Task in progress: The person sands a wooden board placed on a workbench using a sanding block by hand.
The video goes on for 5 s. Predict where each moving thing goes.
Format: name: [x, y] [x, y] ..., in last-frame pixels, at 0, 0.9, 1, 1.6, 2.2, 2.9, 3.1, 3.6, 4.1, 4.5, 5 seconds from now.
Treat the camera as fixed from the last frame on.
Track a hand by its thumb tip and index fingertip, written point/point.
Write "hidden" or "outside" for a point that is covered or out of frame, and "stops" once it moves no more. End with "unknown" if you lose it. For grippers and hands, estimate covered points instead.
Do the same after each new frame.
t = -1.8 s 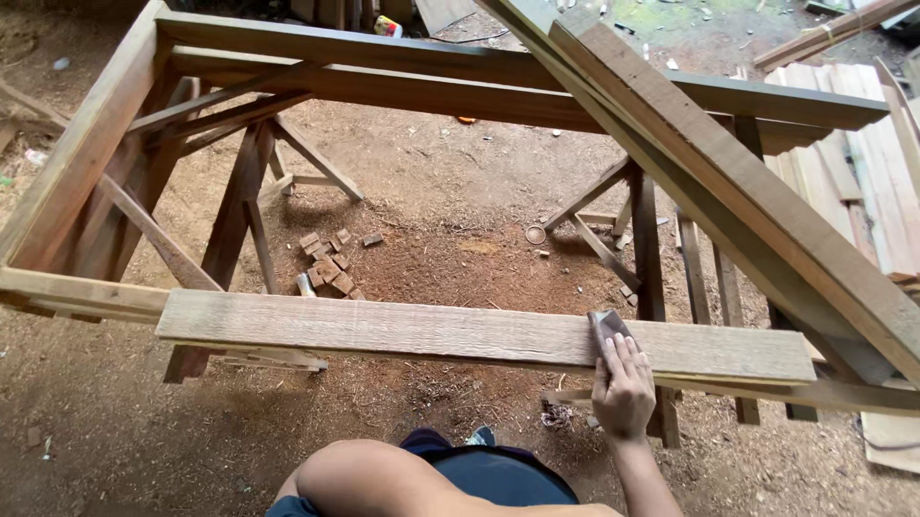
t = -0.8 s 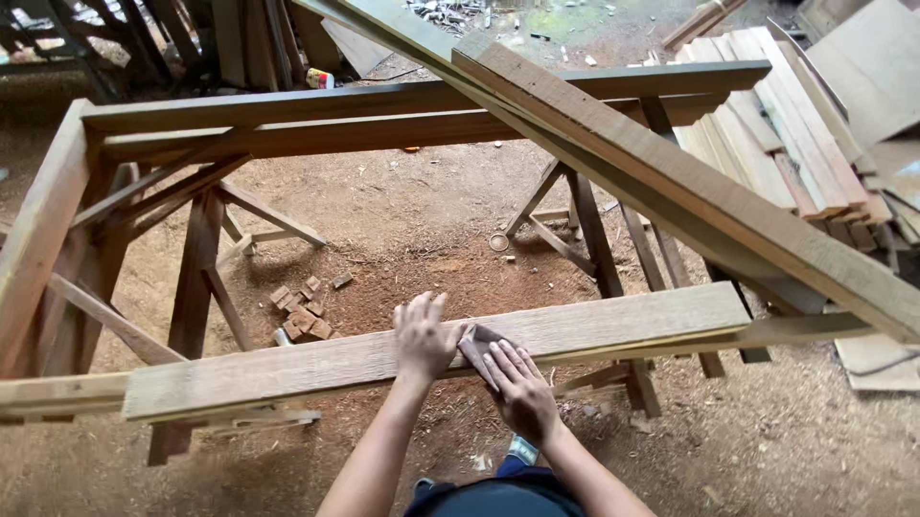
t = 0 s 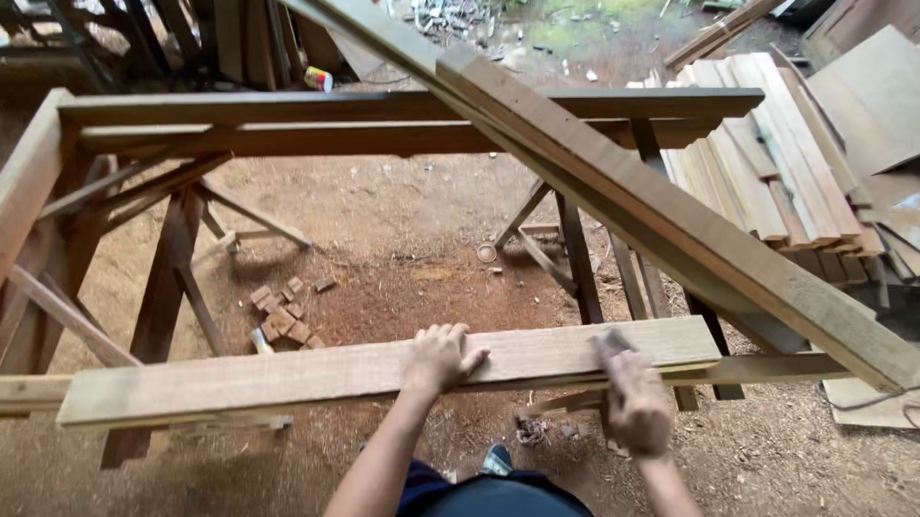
dark folded sandpaper block: [614, 352] [585, 338] [581, 340] [647, 335] [639, 323] [595, 332] [566, 351] [600, 356] [619, 352] [632, 352] [646, 337]
left hand: [490, 357]/[465, 337] [531, 355]/[506, 333] [531, 354]/[507, 329] [539, 387]/[519, 321] [532, 386]/[512, 315] [544, 396]/[520, 325] [551, 403]/[536, 324] [556, 398]/[535, 330] [581, 390]/[549, 336] [584, 398]/[553, 338] [588, 394]/[551, 338]
right hand: [609, 369]/[609, 346] [555, 359]/[575, 321] [550, 361]/[575, 317] [624, 345]/[648, 308] [617, 323]/[626, 298] [586, 343]/[586, 319] [579, 365]/[572, 329] [598, 364]/[594, 330] [607, 365]/[616, 326] [604, 369]/[631, 329] [618, 348]/[640, 315]

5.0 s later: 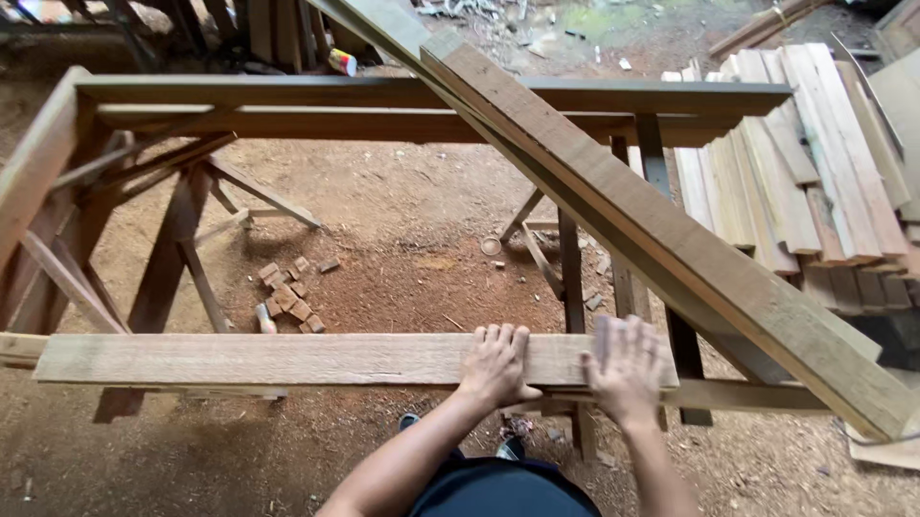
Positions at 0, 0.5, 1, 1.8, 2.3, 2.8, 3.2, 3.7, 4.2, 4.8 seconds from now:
dark folded sandpaper block: [615, 342] [640, 341] [639, 356] [587, 349] [611, 344] [621, 340] [529, 358] [491, 350] [409, 357] [392, 355]
left hand: [547, 398]/[515, 337] [558, 400]/[528, 336] [556, 403]/[545, 327] [554, 400]/[537, 327] [549, 397]/[534, 326] [550, 403]/[530, 324] [481, 403]/[455, 315] [461, 395]/[434, 310] [404, 392]/[391, 312] [372, 348]/[360, 329]
right hand: [585, 352]/[612, 319] [620, 352]/[641, 316] [620, 368]/[637, 331] [587, 368]/[602, 330] [593, 362]/[611, 329] [599, 352]/[621, 312] [520, 373]/[525, 333] [485, 372]/[494, 331] [410, 377]/[413, 336] [391, 375]/[404, 334]

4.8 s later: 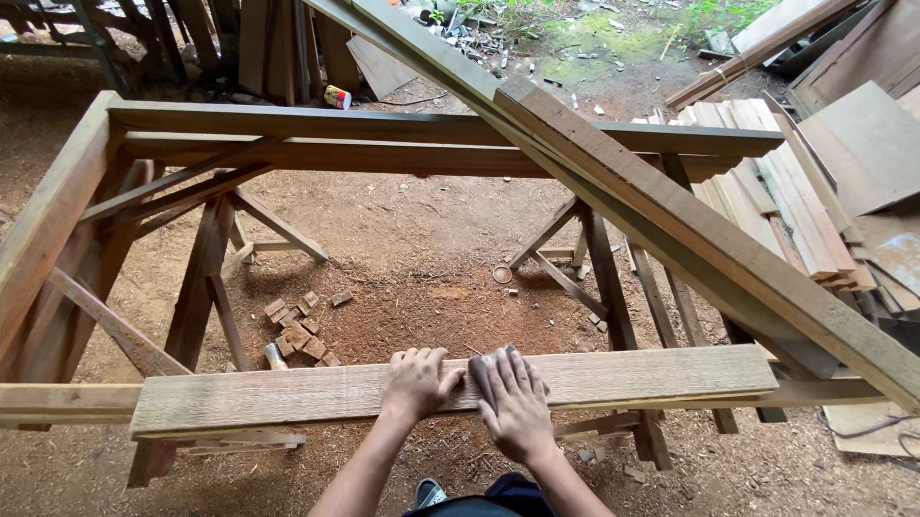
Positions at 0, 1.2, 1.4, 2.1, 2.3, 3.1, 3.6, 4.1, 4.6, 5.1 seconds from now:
dark folded sandpaper block: [492, 376] [457, 369] [424, 379] [413, 343] [519, 331] [440, 335] [484, 327] [320, 359] [290, 348] [357, 331]
left hand: [463, 371]/[441, 353] [419, 386]/[404, 338] [392, 384]/[373, 345] [335, 346]/[335, 323] [341, 353]/[334, 320] [323, 351]/[306, 310] [279, 336]/[280, 315] [265, 329]/[269, 316] [245, 328]/[241, 312] [229, 330]/[236, 327]
right hand: [490, 397]/[503, 355] [443, 392]/[462, 349] [416, 403]/[429, 359] [406, 366]/[415, 338] [499, 334]/[523, 311] [415, 352]/[432, 318] [445, 331]/[472, 307] [292, 403]/[305, 350] [248, 394]/[280, 337] [304, 345]/[342, 308]

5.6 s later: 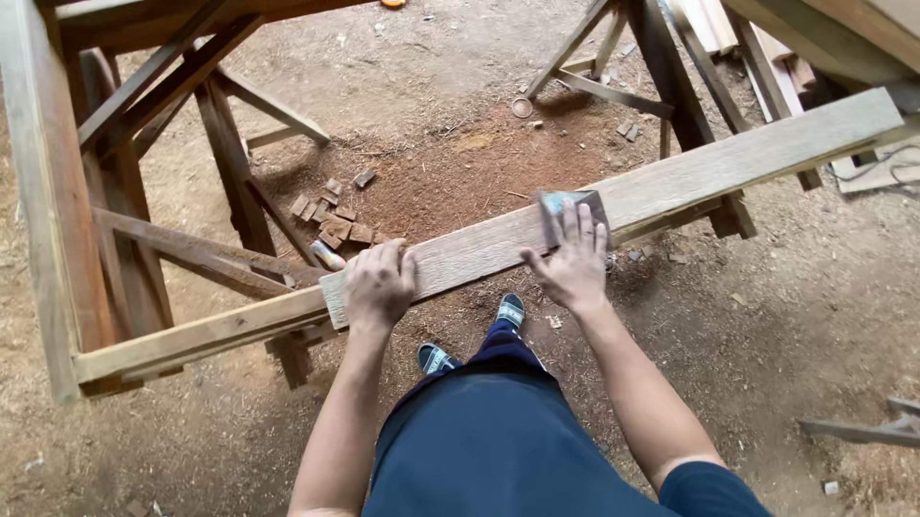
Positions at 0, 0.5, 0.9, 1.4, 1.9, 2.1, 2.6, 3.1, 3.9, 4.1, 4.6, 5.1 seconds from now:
dark folded sandpaper block: [572, 217] [537, 223] [466, 269] [554, 232] [610, 228] [554, 243] [609, 246] [479, 291] [543, 285] [472, 304] [583, 269] [641, 242]
left hand: [409, 253]/[397, 240] [408, 256]/[401, 247] [423, 263]/[413, 254] [428, 270]/[417, 263] [436, 282]/[422, 263] [434, 280]/[419, 275] [434, 293]/[408, 276] [430, 336]/[404, 288] [437, 358]/[377, 296] [432, 363]/[373, 299] [439, 378]/[407, 303] [484, 347]/[442, 282]
right hand: [506, 257]/[533, 204] [496, 271]/[511, 218] [450, 304]/[444, 268] [517, 254]/[511, 229] [578, 245]/[578, 234] [523, 266]/[518, 235] [577, 259]/[584, 241] [475, 324]/[461, 298] [506, 305]/[510, 282] [457, 329]/[452, 302] [552, 287]/[555, 269] [616, 259]/[624, 243]

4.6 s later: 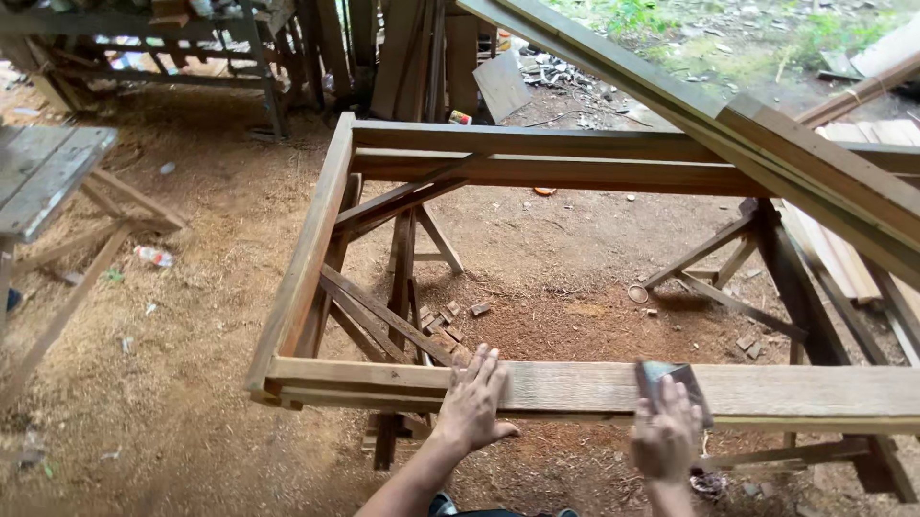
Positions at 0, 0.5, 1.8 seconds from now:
dark folded sandpaper block: [671, 391] [735, 385] [679, 374]
left hand: [514, 439]/[505, 361] [562, 428]/[540, 354] [603, 363]/[584, 340]
right hand: [637, 399]/[642, 384] [706, 393]/[716, 382] [667, 401]/[663, 372]

